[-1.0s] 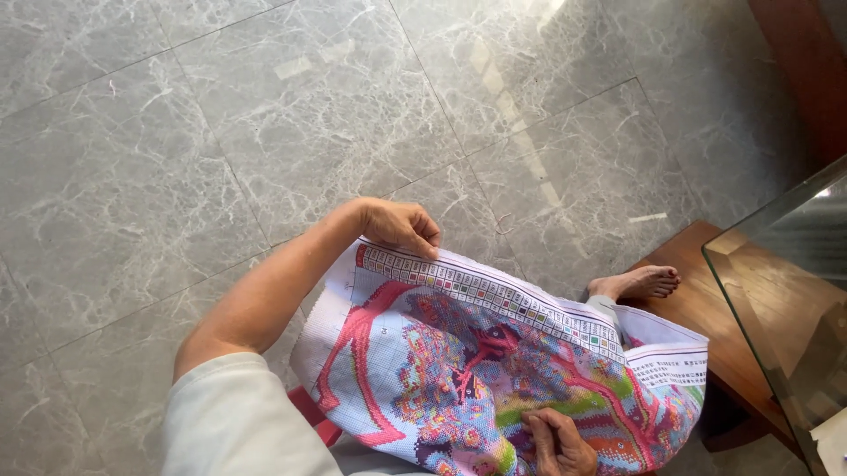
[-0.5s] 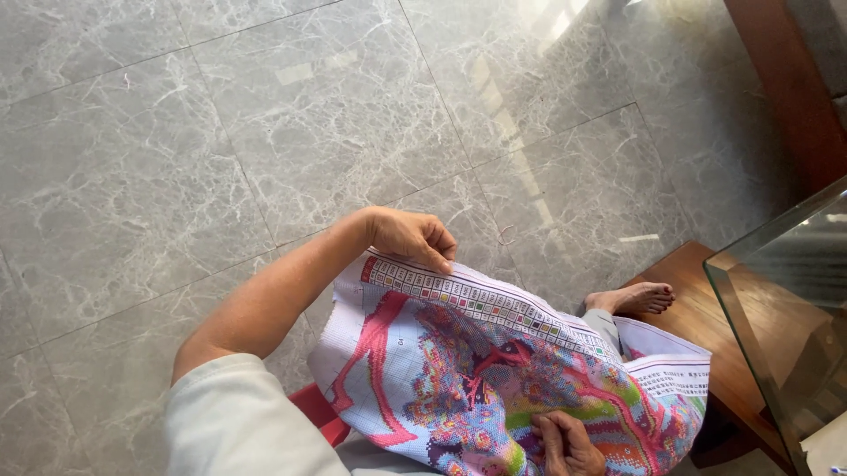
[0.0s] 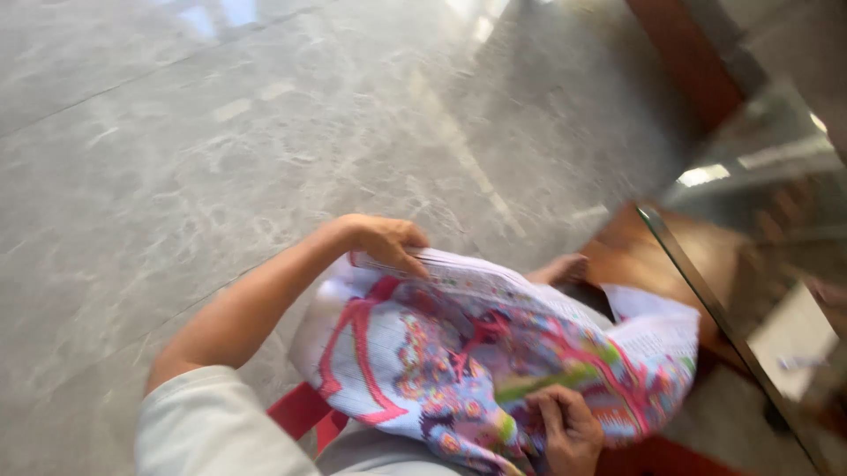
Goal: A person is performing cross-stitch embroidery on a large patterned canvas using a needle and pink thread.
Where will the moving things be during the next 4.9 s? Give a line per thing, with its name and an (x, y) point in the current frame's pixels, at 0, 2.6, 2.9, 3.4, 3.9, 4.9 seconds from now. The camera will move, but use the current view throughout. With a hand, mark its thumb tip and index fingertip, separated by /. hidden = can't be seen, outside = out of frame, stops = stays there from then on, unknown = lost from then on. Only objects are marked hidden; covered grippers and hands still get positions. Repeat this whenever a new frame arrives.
colorful patterned cross-stitch canvas: (490, 360) (481, 377) (489, 374) (490, 364) (505, 385) (498, 397)
needle with pink thread: hidden hidden hidden (597, 459) (607, 446) (641, 399)
left hand: (426, 272)/(412, 260) (408, 299)/(428, 304) (402, 290)/(391, 294) (537, 346)/(538, 257) (523, 337)/(527, 335) (514, 365)/(511, 348)
right hand: (545, 397)/(539, 398) (591, 420)/(580, 423) (609, 441)/(601, 439) outside/(626, 474) (639, 468)/(631, 462) (677, 358)/(664, 355)

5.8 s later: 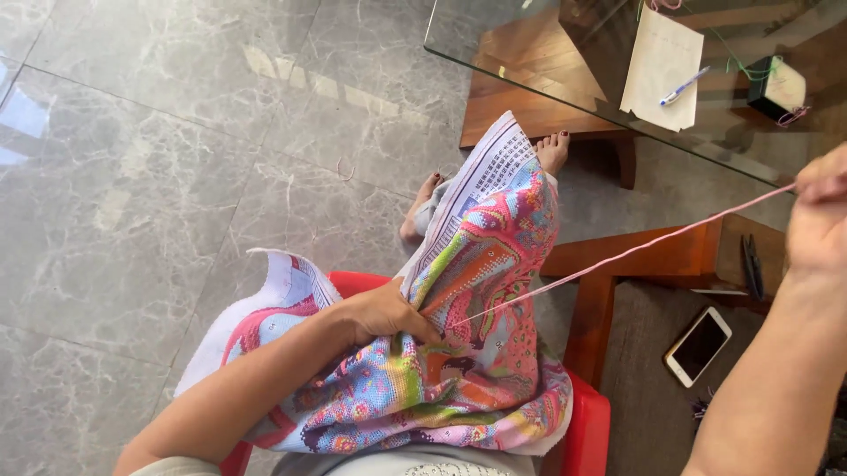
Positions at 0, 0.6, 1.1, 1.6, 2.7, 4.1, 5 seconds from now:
colorful patterned cross-stitch canvas: (430, 337) (432, 351) (445, 335) (424, 346) (410, 341) stops
needle with pink thread: (607, 289) (663, 301) (726, 274) (656, 227) (461, 338) stops
left hand: (442, 343)/(450, 306) (453, 335)/(451, 310) (452, 339)/(456, 302) (446, 353)/(458, 315) (448, 347)/(455, 331) stops

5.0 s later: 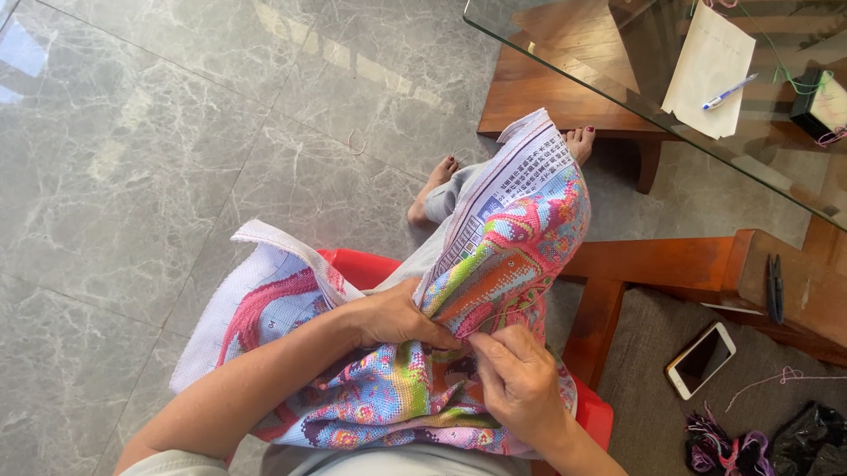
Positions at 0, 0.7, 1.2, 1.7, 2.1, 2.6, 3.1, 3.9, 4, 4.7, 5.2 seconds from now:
needle with pink thread: (467, 338) (468, 338) (474, 332) (467, 344) (460, 339) (553, 360) (626, 376) (467, 346) (466, 345) stops
left hand: (460, 347)/(470, 325) (459, 343)/(466, 325) (457, 343)/(463, 323) (447, 351)/(468, 320) (441, 347)/(459, 328) (447, 358)/(464, 317) (451, 353)/(466, 317) (457, 349)/(472, 321) (457, 349)/(472, 321) (448, 348)/(443, 330) (456, 346)/(453, 330)
right hand: (484, 344)/(474, 336) (477, 338)/(471, 337) (485, 336)/(480, 330) (475, 351)/(478, 335) (464, 346)/(457, 349) unknown

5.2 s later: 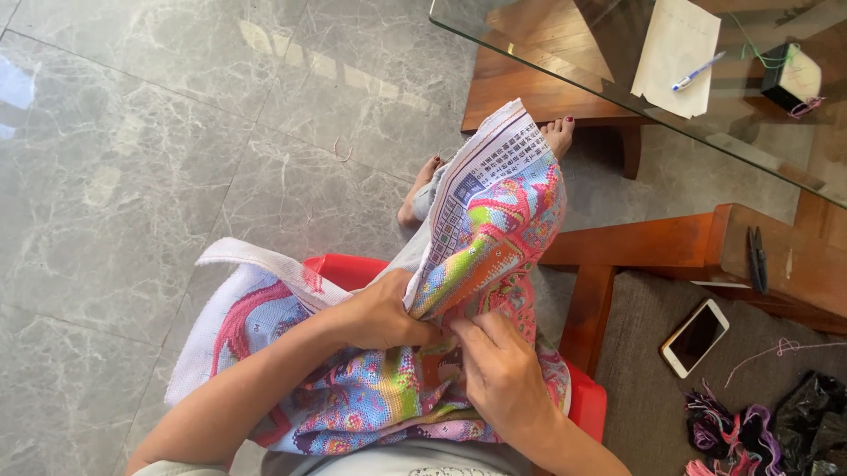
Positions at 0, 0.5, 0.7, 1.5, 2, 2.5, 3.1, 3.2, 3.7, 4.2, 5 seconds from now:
needle with pink thread: (447, 328) (450, 319) (453, 317) hidden hidden (463, 308) (468, 330) (467, 326) stops
left hand: (441, 335)/(437, 320) (435, 330)/(446, 309) (443, 327)/(450, 306) (444, 309)/(434, 291) (437, 296)/(430, 299) (457, 316)/(450, 298) (458, 329)/(474, 302) stops
right hand: (467, 334)/(450, 320) (472, 314)/(456, 316) (474, 312)/(456, 314) (469, 300)/(453, 307) (474, 301)/(449, 295) (477, 306)/(468, 297) (478, 325)/(480, 323) (472, 317)/(477, 314) (479, 322)/(477, 309) (484, 320)/(478, 311) (468, 363)/(458, 342)

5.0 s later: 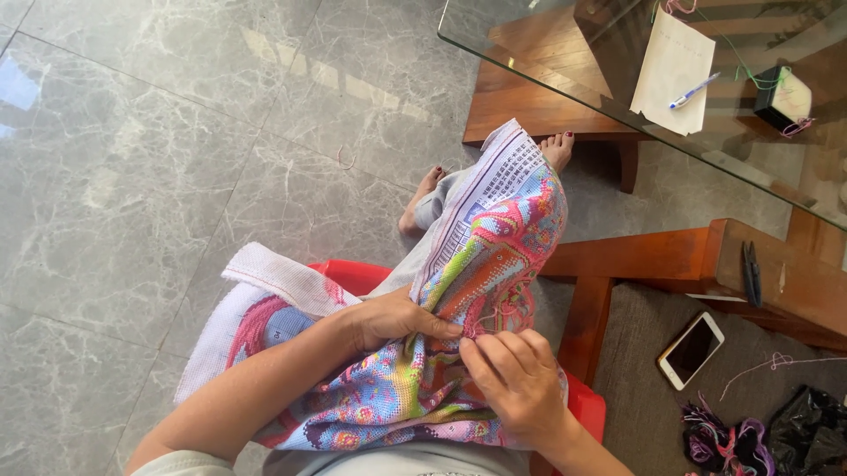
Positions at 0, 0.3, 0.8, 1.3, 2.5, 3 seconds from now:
needle with pink thread: (476, 327) (479, 330) hidden hidden (462, 339) (480, 330)
left hand: (462, 334)/(478, 305) (462, 332)/(474, 308) (473, 328)/(469, 303) (470, 336)/(474, 306) (454, 345)/(470, 321) (461, 343)/(476, 312)
right hand: (472, 367)/(462, 347) (459, 368)/(459, 364) unknown

